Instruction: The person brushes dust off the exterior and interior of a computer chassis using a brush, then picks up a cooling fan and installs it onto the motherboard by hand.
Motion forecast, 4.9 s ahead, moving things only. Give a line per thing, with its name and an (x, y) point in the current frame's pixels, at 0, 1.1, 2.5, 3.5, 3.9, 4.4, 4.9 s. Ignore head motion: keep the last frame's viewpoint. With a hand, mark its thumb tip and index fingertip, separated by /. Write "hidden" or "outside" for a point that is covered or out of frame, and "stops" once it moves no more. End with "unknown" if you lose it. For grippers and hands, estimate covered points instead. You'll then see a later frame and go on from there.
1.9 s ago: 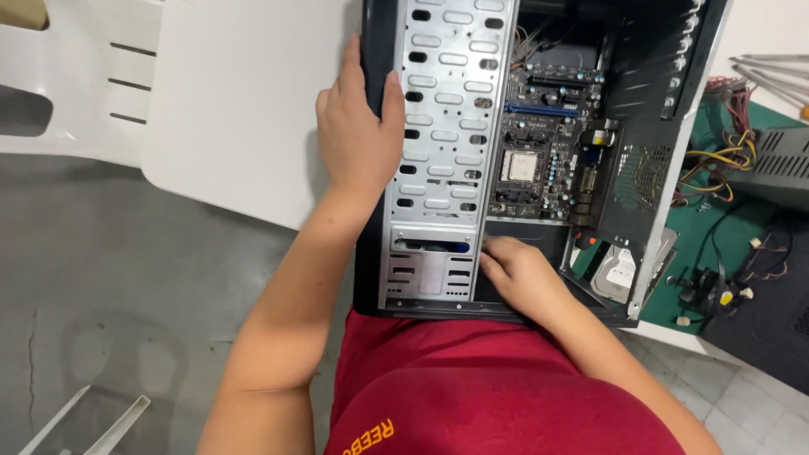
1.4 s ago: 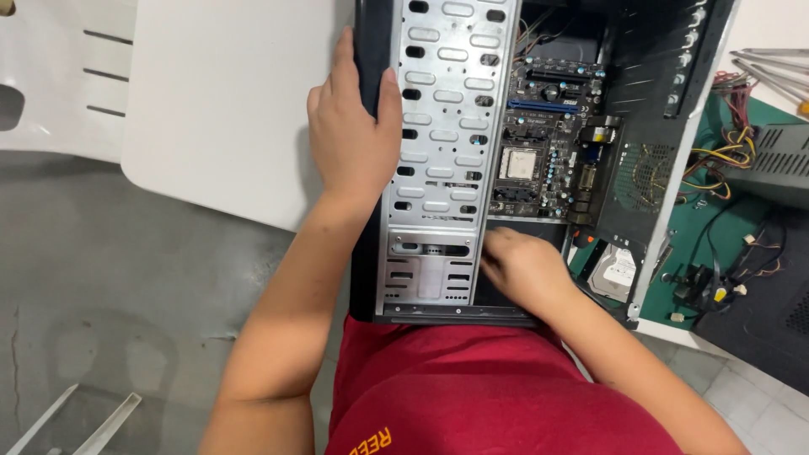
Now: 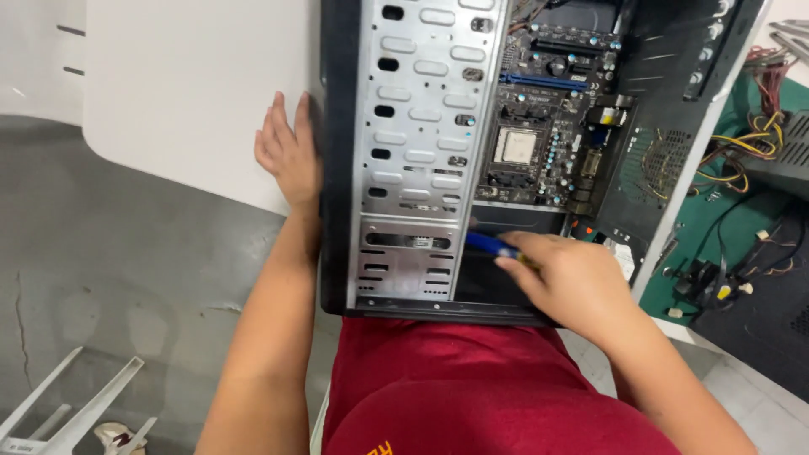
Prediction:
blue and yellow brush: (487, 245) (501, 249) (483, 242) (503, 221) (483, 234) (488, 251) (494, 248)
right hand: (505, 264)/(504, 238) (528, 270)/(516, 248) (479, 251)/(477, 254) (500, 228)/(501, 229) (476, 238)/(489, 242) (492, 268)/(480, 261) (504, 270)/(492, 258)

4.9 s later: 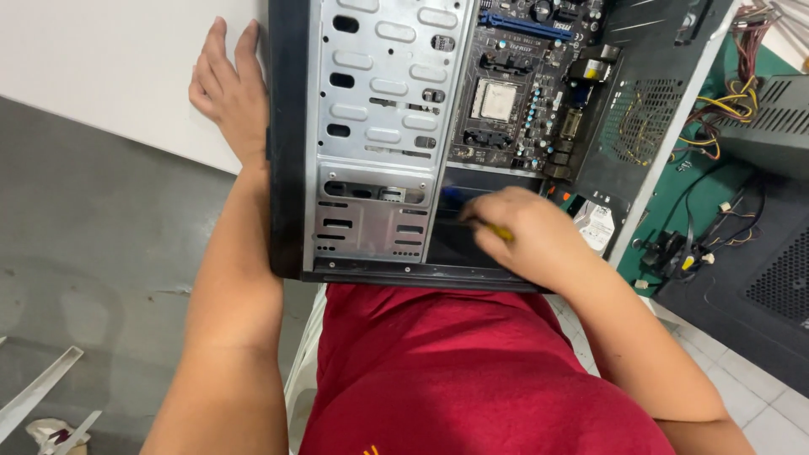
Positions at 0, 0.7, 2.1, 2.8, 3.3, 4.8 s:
open black computer case: (471, 124) (471, 124) (471, 124) (471, 124) (471, 124) (440, 33)
blue and yellow brush: (468, 209) (526, 201) (580, 176) (548, 185) (539, 212) (654, 175)
left hand: (260, 62)/(252, 25) (258, 65)/(252, 25) (261, 60)/(252, 25) (256, 67)/(255, 29) (268, 59)/(255, 25) (172, 126)/(194, 123)
right hand: (478, 232)/(465, 220) (525, 215)/(540, 207) (584, 191)/(583, 175) (546, 197)/(544, 188) (540, 220)/(530, 214) (606, 231)/(634, 211)

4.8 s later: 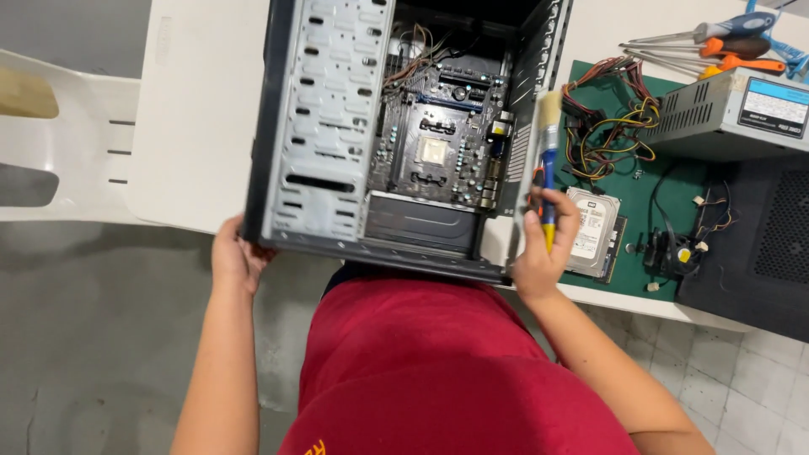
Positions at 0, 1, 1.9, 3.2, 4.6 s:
open black computer case: (404, 126) (368, 108) (387, 121) stops
blue and yellow brush: (549, 167) outside (567, 181) (486, 150) (530, 177)
bundle of thin multicolored case wires: (415, 61) (415, 61) (415, 61) (448, 148) (460, 150)
left hand: (246, 218)/(259, 217) (326, 234)/(265, 200) (261, 115)/(243, 30) (434, 101)/(452, 113) (447, 116)/(451, 124)
right hand: (536, 213)/(548, 194) (503, 2)/outside (531, 206)/(546, 203) (492, 176)/(491, 159) (530, 175)/(521, 171)

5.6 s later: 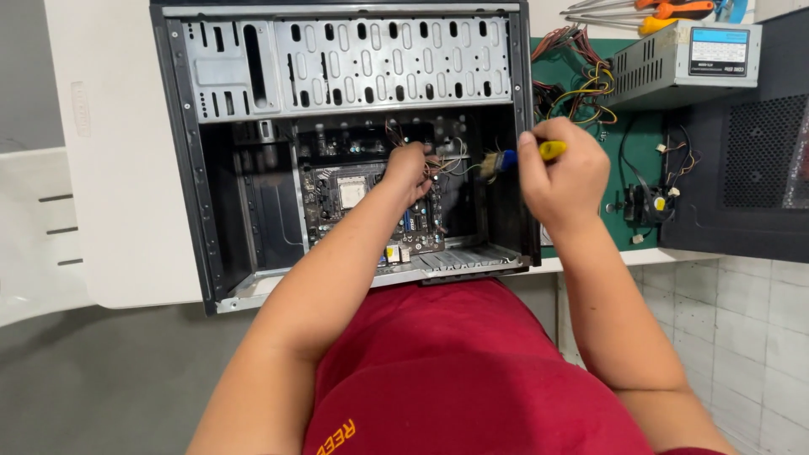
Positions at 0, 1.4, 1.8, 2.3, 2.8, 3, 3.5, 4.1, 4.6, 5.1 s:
blue and yellow brush: (518, 157) (475, 226) (455, 165) (461, 222) (463, 173) (464, 160) (458, 165) (452, 171) (453, 187) (530, 233)
bundle of thin multicolored case wires: (440, 159) (461, 127) (466, 123) (468, 123) (467, 122) (466, 122) (469, 122) (471, 120) (467, 124) (455, 154)
left hand: (420, 147)/(427, 153) (437, 115)/(455, 119) (435, 111)/(455, 116) (437, 114)/(454, 119) (436, 114)/(452, 120) (436, 114)/(456, 123) (437, 113)/(457, 121) (439, 112)/(455, 119) (442, 114)/(456, 124) (457, 127)/(442, 149)
right hand: (527, 134)/(532, 141) (486, 239)/(488, 235) (462, 185)/(463, 181) (464, 230)/(461, 228) (477, 196)/(478, 192) (482, 182)/(477, 183) (475, 179)/(471, 175) (459, 175)/(464, 165) (462, 199)/(459, 199) (533, 235)/(521, 226)

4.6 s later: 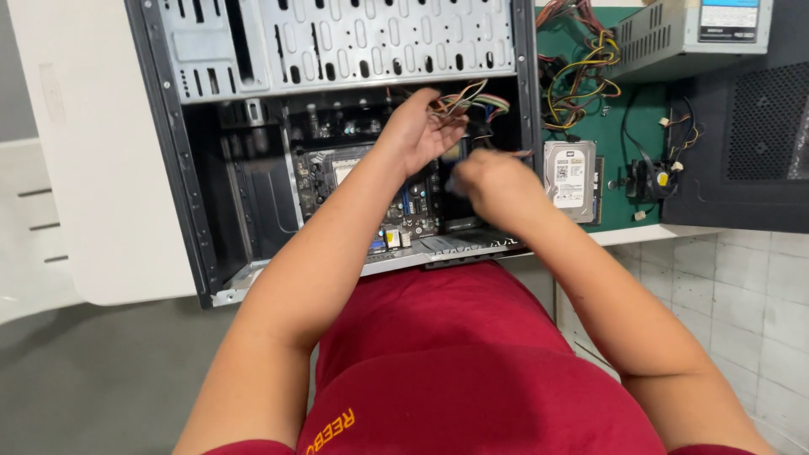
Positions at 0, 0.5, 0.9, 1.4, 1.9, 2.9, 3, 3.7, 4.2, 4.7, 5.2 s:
blue and yellow brush: (456, 171) (520, 214) (580, 123) (537, 126) (533, 126) stops
black CPU cooling fan with heatsink: (654, 179) (654, 179) (654, 179) (654, 179) (654, 179) (656, 181) (657, 181) (701, 165) (725, 173) (754, 166) (693, 186)
bundle of thin multicolored case wires: (468, 104) (452, 135) (443, 133) stops
left hand: (441, 93)/(456, 104) (459, 107)/(442, 131) (483, 145)/(442, 139) (466, 152)/(444, 147) (453, 156)/(433, 154) (456, 152)/(435, 151) (455, 155)/(435, 152) (455, 143)/(434, 141) (452, 142)/(433, 140) (452, 142)/(436, 143) (538, 135)/(527, 127)
right hand: (465, 183)/(463, 183) (544, 218)/(531, 209) (619, 180)/(612, 153) (545, 170)/(541, 148) (532, 176)/(536, 150) (685, 206)/(692, 158) (675, 215)/(686, 162) (698, 190)/(726, 148) (721, 196)/(767, 151) (779, 183)/(790, 158) (714, 223)/(745, 137)

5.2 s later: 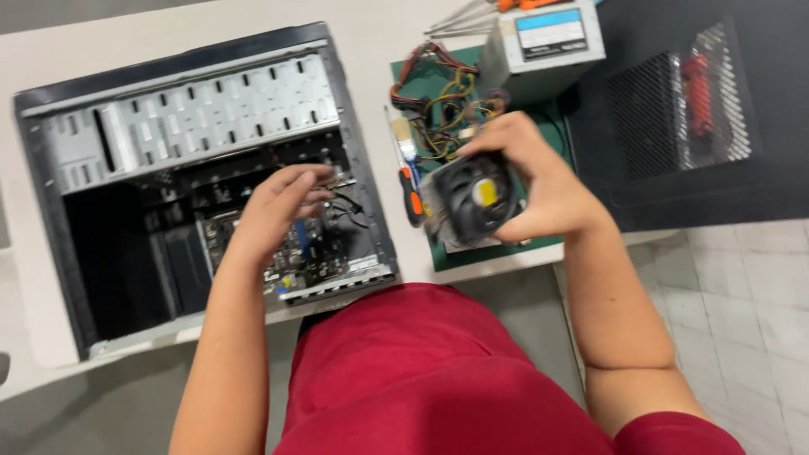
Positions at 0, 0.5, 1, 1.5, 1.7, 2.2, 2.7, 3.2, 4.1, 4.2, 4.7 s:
black CPU cooling fan with heatsink: (474, 198) (241, 250) (167, 226) (198, 220) (208, 226) (220, 234) (224, 232) (233, 234) (239, 234) stops
left hand: (311, 175)/(327, 168) (228, 241)/(231, 197) (174, 237)/(162, 212) (157, 225)/(173, 224) (183, 232)/(190, 241) (205, 248)/(199, 261) (206, 250)/(205, 258) (214, 253)/(208, 245) (221, 241)/(217, 245) (222, 243)/(217, 242) (214, 246)/(220, 239)
right hand: (466, 232)/(463, 149) (256, 261)/(181, 199) (212, 272)/(191, 194) (225, 241)/(199, 189) (231, 246)/(202, 199) (246, 253)/(218, 209) (247, 255)/(225, 207) (244, 231)/(246, 200) (256, 220)/(265, 213) (256, 219)/(265, 213) (268, 208)/(283, 212)

